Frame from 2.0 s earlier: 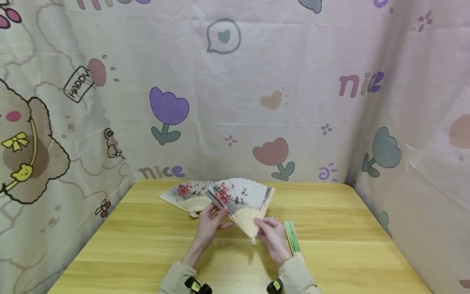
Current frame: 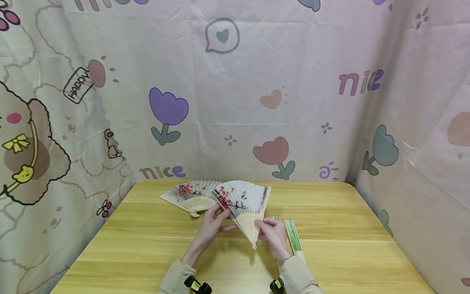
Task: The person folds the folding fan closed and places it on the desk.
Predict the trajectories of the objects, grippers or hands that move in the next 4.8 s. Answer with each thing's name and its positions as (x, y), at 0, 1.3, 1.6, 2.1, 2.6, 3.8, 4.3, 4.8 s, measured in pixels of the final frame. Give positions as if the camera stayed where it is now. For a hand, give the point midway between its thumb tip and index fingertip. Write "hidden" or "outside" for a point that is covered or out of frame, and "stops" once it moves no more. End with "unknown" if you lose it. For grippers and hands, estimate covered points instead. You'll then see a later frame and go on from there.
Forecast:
white folding fan with red blossoms: (245, 207) (240, 208) (241, 207) (241, 208) (241, 209) (239, 212) (240, 212) (238, 215)
right hand: (250, 224) (244, 232) (244, 232) (244, 233) (243, 233) (240, 239) (240, 240) (238, 246)

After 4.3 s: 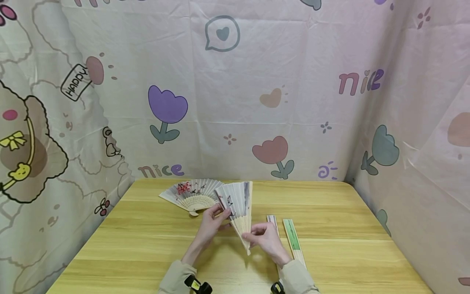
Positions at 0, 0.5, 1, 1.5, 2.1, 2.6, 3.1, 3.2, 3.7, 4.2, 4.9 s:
white folding fan with red blossoms: (239, 212) (237, 215) (236, 216) (236, 216) (237, 217) (236, 219) (236, 222) (236, 222) (235, 223) (234, 227) (235, 233)
right hand: (239, 240) (237, 245) (237, 247) (237, 247) (236, 246) (235, 248) (234, 251) stops

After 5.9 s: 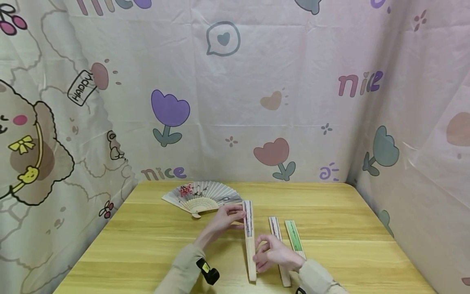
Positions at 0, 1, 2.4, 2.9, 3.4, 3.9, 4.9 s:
white folding fan with red blossoms: (250, 238) (257, 248) (263, 252) (267, 245) stops
left hand: (242, 215) (248, 224) (247, 226) (243, 223) (234, 217) (221, 214) (173, 206)
right hand: (250, 259) (255, 261) (257, 260) (255, 251) (250, 241) (246, 231) (222, 220)

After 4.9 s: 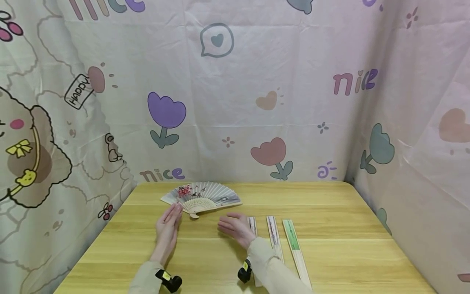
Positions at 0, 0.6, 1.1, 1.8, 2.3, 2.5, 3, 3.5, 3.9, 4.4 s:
white folding fan with red blossoms: (200, 198) (200, 198) (200, 197) (198, 198) (197, 196) (197, 194) (201, 191) (210, 185) (221, 185) (229, 187)
left hand: (171, 207) (167, 212) (168, 210) (168, 212) (171, 208) (174, 206) (179, 205) (188, 202) (194, 201) (199, 200)
right hand: (220, 220) (204, 213) (203, 209) (202, 210) (205, 212) (208, 213) (215, 211) (220, 206) (231, 209) (240, 210)

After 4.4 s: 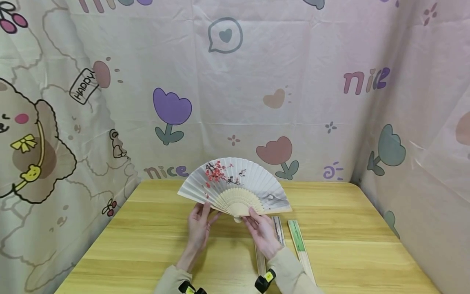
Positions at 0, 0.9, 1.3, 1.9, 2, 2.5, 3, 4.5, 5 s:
white folding fan with red blossoms: (235, 187) (247, 190) (247, 191) (248, 191) (248, 191) (247, 192) (245, 193) (241, 196) (240, 200)
left hand: (204, 199) (215, 205) (216, 208) (217, 207) (217, 207) (217, 207) (217, 207) (216, 210) (219, 211)
right hand: (246, 210) (257, 216) (257, 217) (258, 217) (258, 217) (257, 218) (255, 218) (255, 222) (252, 225)

